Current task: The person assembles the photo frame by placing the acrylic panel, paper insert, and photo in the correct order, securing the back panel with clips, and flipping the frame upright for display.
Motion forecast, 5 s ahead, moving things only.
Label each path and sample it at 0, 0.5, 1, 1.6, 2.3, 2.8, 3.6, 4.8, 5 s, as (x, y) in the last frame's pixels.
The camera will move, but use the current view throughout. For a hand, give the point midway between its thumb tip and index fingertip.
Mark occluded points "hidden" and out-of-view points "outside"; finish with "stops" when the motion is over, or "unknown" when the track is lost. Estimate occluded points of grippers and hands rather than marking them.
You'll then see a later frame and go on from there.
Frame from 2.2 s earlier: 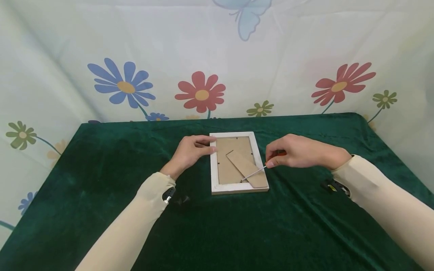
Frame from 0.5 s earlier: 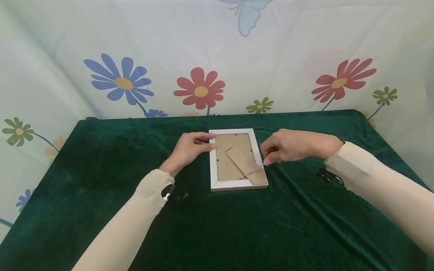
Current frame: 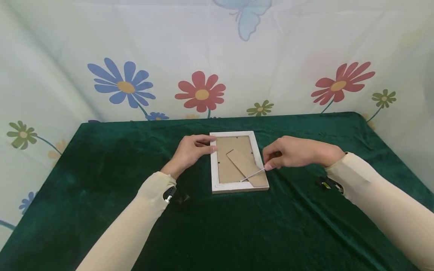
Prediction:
orange-handled screwdriver: (264, 169) (258, 151) (255, 140) (256, 123) (260, 118) (258, 118) (256, 125) stops
right hand: (261, 167) (256, 154) (254, 144) (254, 130) (257, 123) (256, 122) (254, 127) stops

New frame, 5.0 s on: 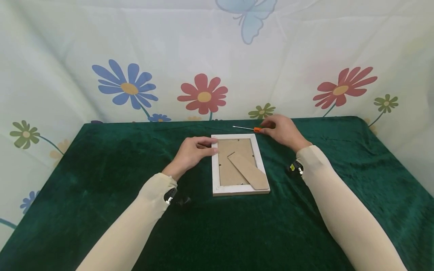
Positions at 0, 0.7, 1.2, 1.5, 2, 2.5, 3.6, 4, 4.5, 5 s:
wooden photo frame: (239, 163) (239, 163) (239, 163) (239, 163) (238, 164) (238, 161) (240, 158) (239, 157) (237, 154) (234, 153)
left hand: (214, 146) (213, 146) (213, 146) (212, 146) (210, 146) (211, 141) (213, 134) (214, 131) (215, 126) (219, 126)
right hand: (256, 129) (256, 128) (251, 140) (249, 145) (249, 146) (248, 146) (241, 146) (236, 150) (233, 145) (232, 145)

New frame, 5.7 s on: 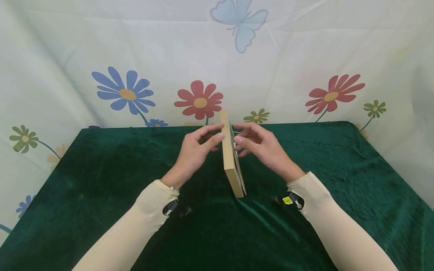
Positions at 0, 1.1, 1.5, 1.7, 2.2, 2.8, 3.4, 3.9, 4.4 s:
wooden photo frame: (232, 154) (238, 154) (240, 154) (241, 154) (246, 153) (250, 152) (249, 150) (249, 147) (249, 144)
left hand: (219, 131) (223, 139) (225, 150) (226, 154) (227, 159) (227, 158) (224, 153) (222, 149) (221, 145)
right hand: (230, 134) (234, 134) (237, 134) (237, 135) (248, 134) (257, 132) (258, 132) (261, 130) (262, 127)

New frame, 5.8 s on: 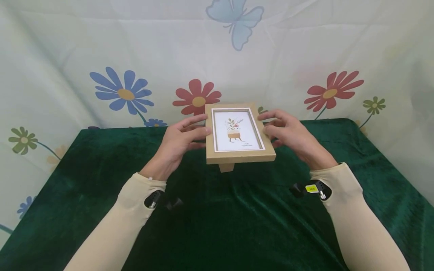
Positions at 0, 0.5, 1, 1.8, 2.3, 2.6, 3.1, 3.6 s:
wooden photo frame: (237, 132) (232, 134) (227, 139) (225, 144) (222, 147) stops
left hand: (204, 122) (200, 121) (198, 127) (198, 136) (198, 139) (198, 140) stops
right hand: (254, 124) (250, 129) (244, 133) (240, 138) (238, 141) stops

